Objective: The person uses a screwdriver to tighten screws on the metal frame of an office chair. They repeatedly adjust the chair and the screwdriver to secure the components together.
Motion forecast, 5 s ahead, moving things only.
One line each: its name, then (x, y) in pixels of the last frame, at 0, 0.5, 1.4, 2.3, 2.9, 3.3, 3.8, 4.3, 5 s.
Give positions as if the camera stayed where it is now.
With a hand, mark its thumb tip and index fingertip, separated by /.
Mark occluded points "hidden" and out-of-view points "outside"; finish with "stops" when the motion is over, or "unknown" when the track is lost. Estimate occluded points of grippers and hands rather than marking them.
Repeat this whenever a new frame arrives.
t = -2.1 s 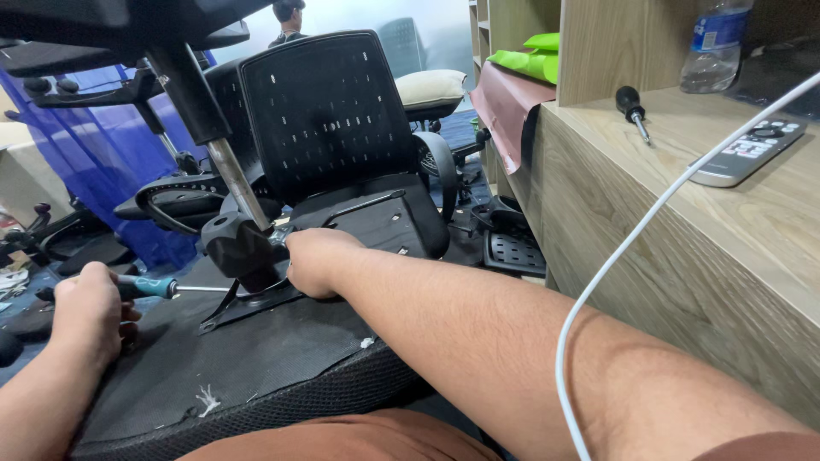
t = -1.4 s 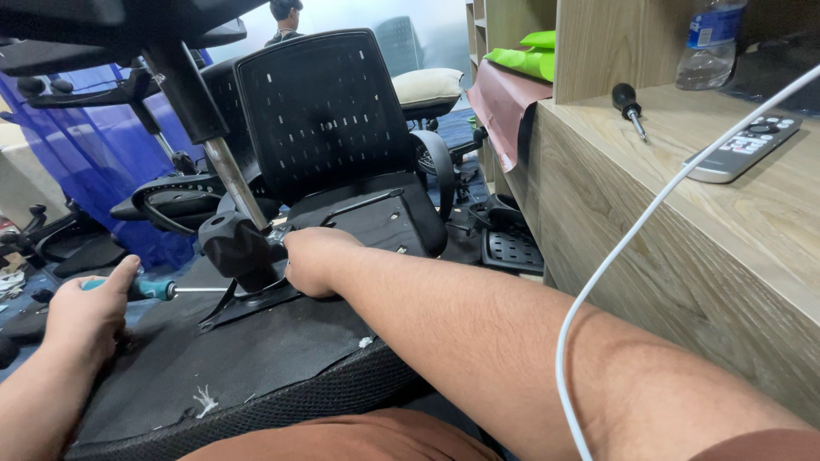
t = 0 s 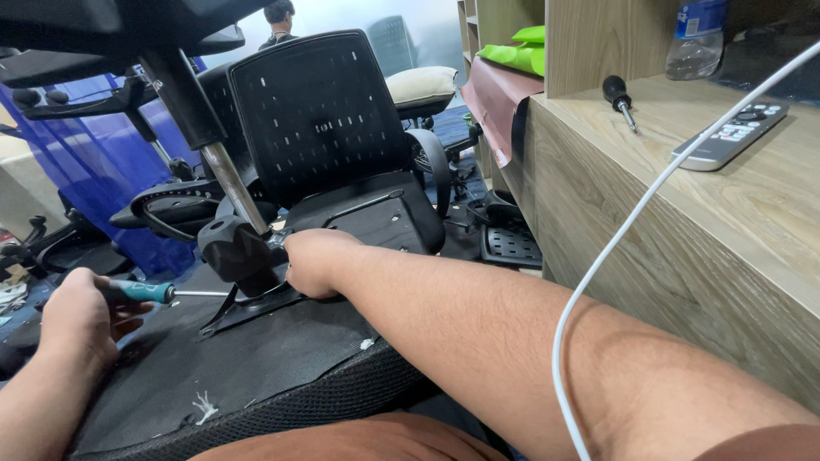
left hand: (98, 279)/(116, 281) (105, 274)/(116, 287) (100, 280)/(119, 282) (135, 260)/(135, 287) (124, 275)/(132, 290) (115, 275)/(131, 285) (139, 265)/(135, 292) (120, 276)/(136, 282) (117, 278)/(137, 289)
right hand: (298, 273)/(300, 258) (298, 274)/(300, 263) (300, 272)/(302, 259) (297, 277)/(309, 274) stops

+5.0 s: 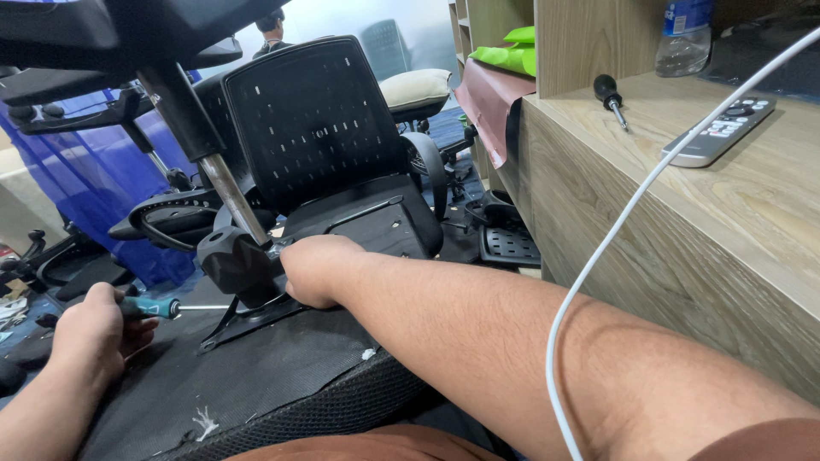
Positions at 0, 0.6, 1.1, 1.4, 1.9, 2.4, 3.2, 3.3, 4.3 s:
teal-handled screwdriver: (155, 307) (154, 307) (156, 308) (155, 310) (154, 309) (155, 309) (158, 223) (168, 228) (229, 198)
left hand: (113, 292)/(134, 302) (122, 290)/(135, 304) (133, 289)/(136, 307) (113, 297)/(137, 305) (121, 290)/(137, 304) (143, 286)/(133, 301) (176, 239)/(132, 228) (192, 244)/(149, 231) (242, 276)/(189, 218)
right hand: (297, 285)/(305, 281) (299, 282)/(307, 281) (299, 285)/(309, 285) (300, 284)/(308, 282) (298, 285)/(308, 283) (298, 283)/(307, 283) (272, 254)/(277, 217) (264, 247)/(261, 200) (226, 230)/(242, 195)

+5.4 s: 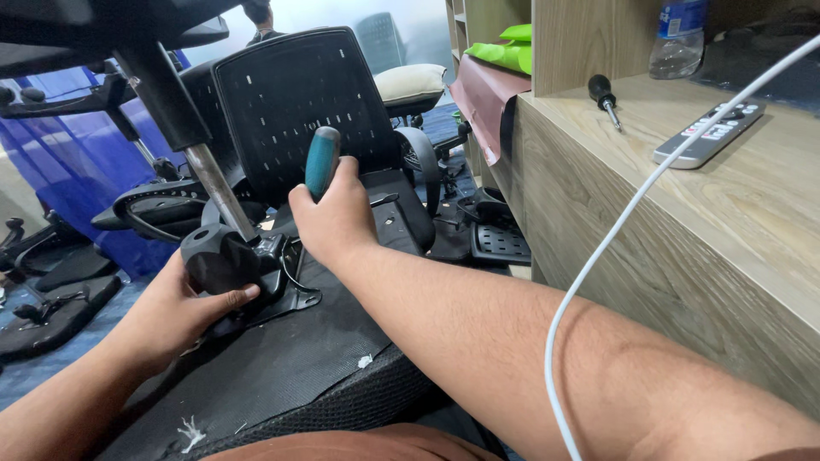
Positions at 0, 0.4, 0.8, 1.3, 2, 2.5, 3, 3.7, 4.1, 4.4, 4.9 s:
teal-handled screwdriver: (319, 179) (324, 180) (312, 178) (329, 188) (351, 186) (344, 194) (343, 188) (358, 163) (372, 159) (367, 161) (348, 171)
left hand: (258, 289)/(235, 252) (254, 296)/(229, 259) (261, 294)/(235, 256) (217, 267)/(154, 208) (334, 293)/(330, 220) (339, 286)/(344, 277) (330, 288)/(333, 276) (227, 227)/(213, 210) (176, 215)/(256, 228) (155, 218)/(205, 221) (189, 225)/(220, 239)
right hand: (299, 188)/(331, 174) (304, 193)/(329, 181) (293, 199)/(343, 111) (307, 177)/(358, 138) (343, 166)/(379, 142) (358, 159)/(374, 137) (344, 168)/(364, 132) (352, 150)/(395, 113) (359, 152)/(407, 114) (350, 152)/(394, 115) (333, 162)/(368, 124)

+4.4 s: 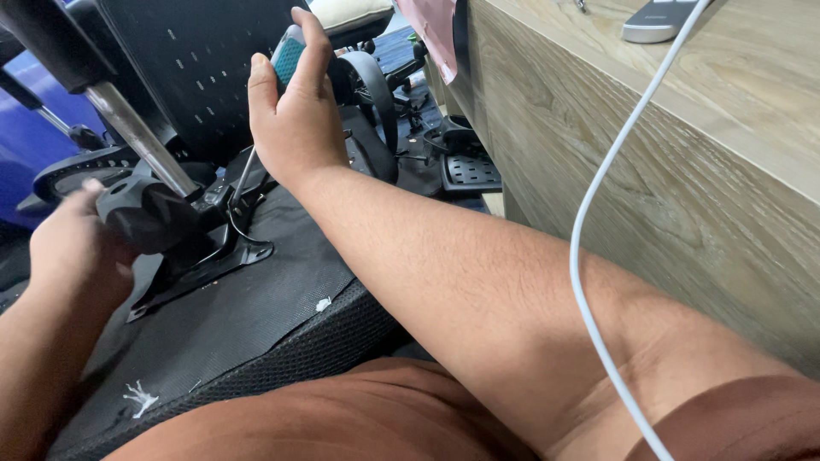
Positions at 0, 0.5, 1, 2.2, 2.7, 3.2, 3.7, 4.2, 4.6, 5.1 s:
teal-handled screwdriver: (281, 77) (263, 93) (264, 83) hidden hidden hidden hidden hidden hidden (308, 113)
office chair base with gas lift and metal tilt mechanism: (172, 215) (168, 219) (171, 214) (175, 203) (186, 205) (178, 198) (177, 200) (170, 197) (167, 198) (159, 197)
left hand: (46, 181)/(118, 181) (100, 188)/(147, 201) (127, 194)/(160, 210) (175, 212)/(186, 230) (185, 217)/(192, 226) (181, 214)/(189, 225) (182, 218)/(191, 232) (177, 218)/(189, 235) (181, 221)/(191, 229) (173, 223)/(184, 238)
right hand: (257, 67)/(301, 11) (240, 83)/(276, 30) (244, 83)/(277, 30) (242, 133)/(254, 138) (267, 170)/(279, 173) (267, 183)/(272, 180) (268, 183)/(265, 184) (265, 185)/(269, 185) (260, 187)/(267, 184) (232, 132)/(238, 122)

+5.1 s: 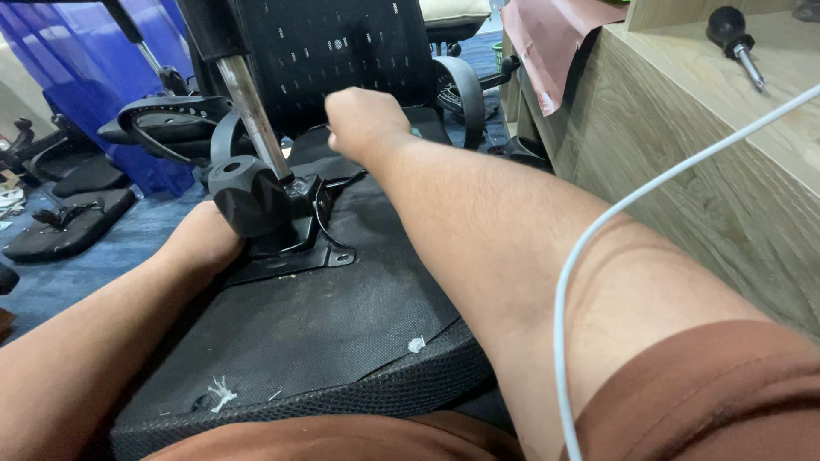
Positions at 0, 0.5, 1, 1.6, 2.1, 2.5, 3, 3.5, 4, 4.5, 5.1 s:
office chair base with gas lift and metal tilt mechanism: (266, 199) (273, 216) (273, 216) (273, 216) (273, 216) (265, 218) (268, 217) (269, 209) (279, 198) (274, 197) (248, 208)
small metal bolt: hidden (224, 58) (190, 116) (188, 133) hidden hidden hidden hidden hidden hidden hidden
left hand: (255, 213)/(261, 228) (178, 153)/(197, 163) (218, 138)/(257, 136) (175, 125)/(232, 128) (200, 144)/(221, 137) (210, 181)/(223, 170) (225, 202)/(223, 192) (261, 176)/(261, 171) (286, 166)/(288, 164) (308, 159)/(311, 162) (324, 142)/(327, 149)
right hand: (336, 135)/(343, 126) (232, 72)/(246, 65) (208, 122)/(204, 106) (199, 140)/(191, 130) (187, 152)/(196, 139) (222, 242)/(240, 184) (229, 236)/(242, 175) (249, 235)/(254, 184) (268, 217)/(260, 166) (265, 210)/(268, 150) (247, 220)/(261, 167)

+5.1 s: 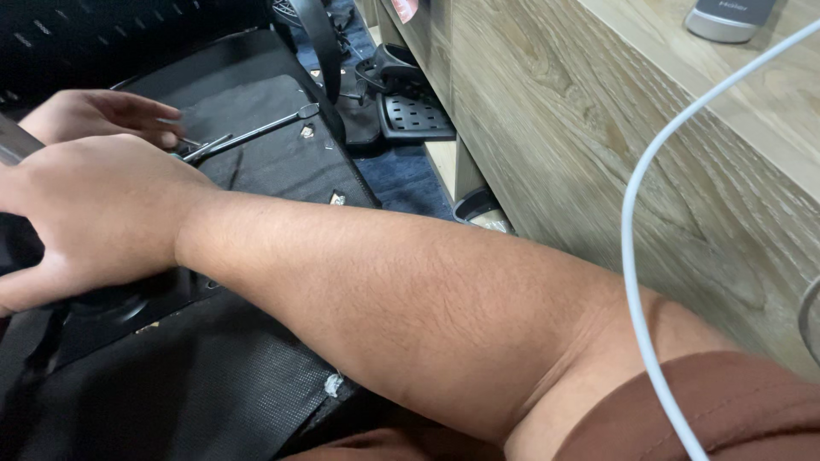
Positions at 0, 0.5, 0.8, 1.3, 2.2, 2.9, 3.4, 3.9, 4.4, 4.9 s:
teal-handled screwdriver: (186, 158) (186, 158) (186, 158) (142, 109) (105, 70) (71, 118) (68, 95) outside hidden hidden
office chair base with gas lift and metal tilt mechanism: (38, 254) (45, 243) (54, 279) (57, 244) (60, 231) (30, 265) (61, 273) (56, 290) (67, 306) (46, 306)
small metal bolt: hidden (131, 102) (76, 111) hidden hidden hidden hidden hidden hidden hidden
left hand: (134, 133)/(144, 140) (112, 123)/(125, 136) (79, 130)/(98, 146) (59, 154)/(82, 174) (18, 153)/(65, 183) outside outside/(41, 248) (40, 280)/(59, 244) (32, 299)/(58, 264) (22, 294)/(45, 269)
right hand: outside outside outside outside/(149, 52) (57, 58)/outside (4, 95)/(79, 36) outside outside outside unknown

